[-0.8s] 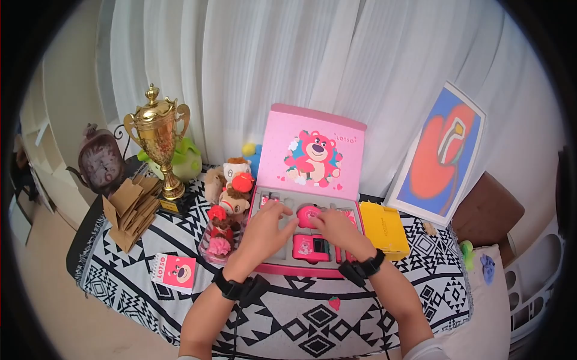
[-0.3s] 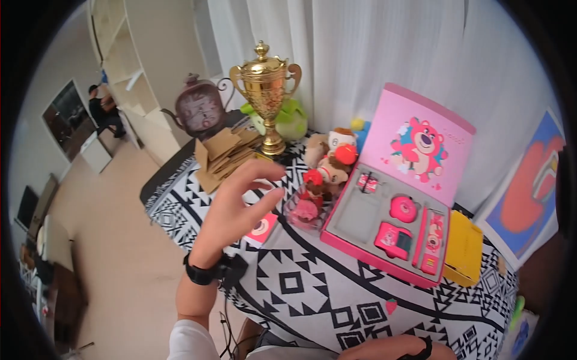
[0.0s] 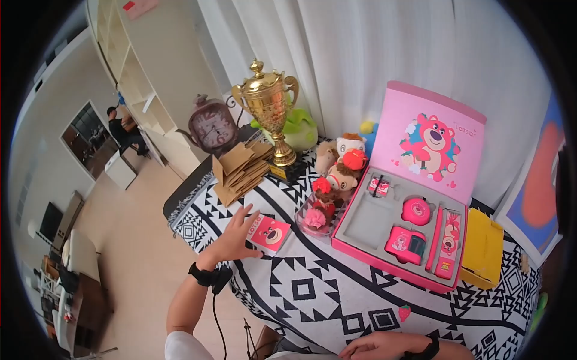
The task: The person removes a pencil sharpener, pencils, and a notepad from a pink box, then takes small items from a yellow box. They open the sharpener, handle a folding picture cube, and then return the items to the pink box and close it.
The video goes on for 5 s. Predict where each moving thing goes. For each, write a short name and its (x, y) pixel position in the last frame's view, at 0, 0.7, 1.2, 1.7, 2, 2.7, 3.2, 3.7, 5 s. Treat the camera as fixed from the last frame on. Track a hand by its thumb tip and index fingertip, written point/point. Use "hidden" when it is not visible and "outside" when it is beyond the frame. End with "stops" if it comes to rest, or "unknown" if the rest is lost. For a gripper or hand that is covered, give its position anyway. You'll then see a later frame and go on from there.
pink Lotso spiral notepad: (269, 233) (262, 251) (374, 234) (379, 224) (381, 229) (375, 220) (373, 220) stops
left hand: (259, 255)/(259, 212) (260, 279)/(258, 238) (351, 238)/(386, 231) (358, 240)/(387, 225) (373, 257)/(384, 227) (353, 247)/(380, 230) (362, 246)/(379, 230) (378, 267)/(384, 234) (364, 261)/(372, 236)
right hand: (352, 358)/(344, 358) (354, 353)/(340, 356) (353, 352)/(338, 354) (355, 352)/(341, 354) (355, 352)/(343, 355) (357, 351)/(344, 356) (358, 353)/(347, 357) (357, 352)/(346, 355) (418, 248)/(419, 244)

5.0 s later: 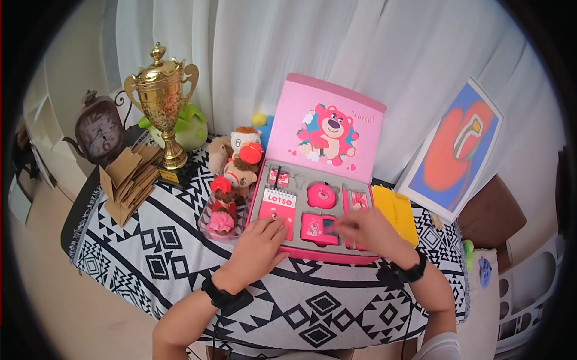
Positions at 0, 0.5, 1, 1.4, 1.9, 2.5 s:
pink Lotso box with hinged lid: (319, 174) (319, 174) (319, 174) (320, 171) (320, 169) (315, 212)
right hand: (339, 230)/(338, 226) (300, 178)/(308, 176) (302, 188)/(301, 187) (369, 122)/(372, 99) (363, 101)/(373, 98) (331, 257)/(324, 224)

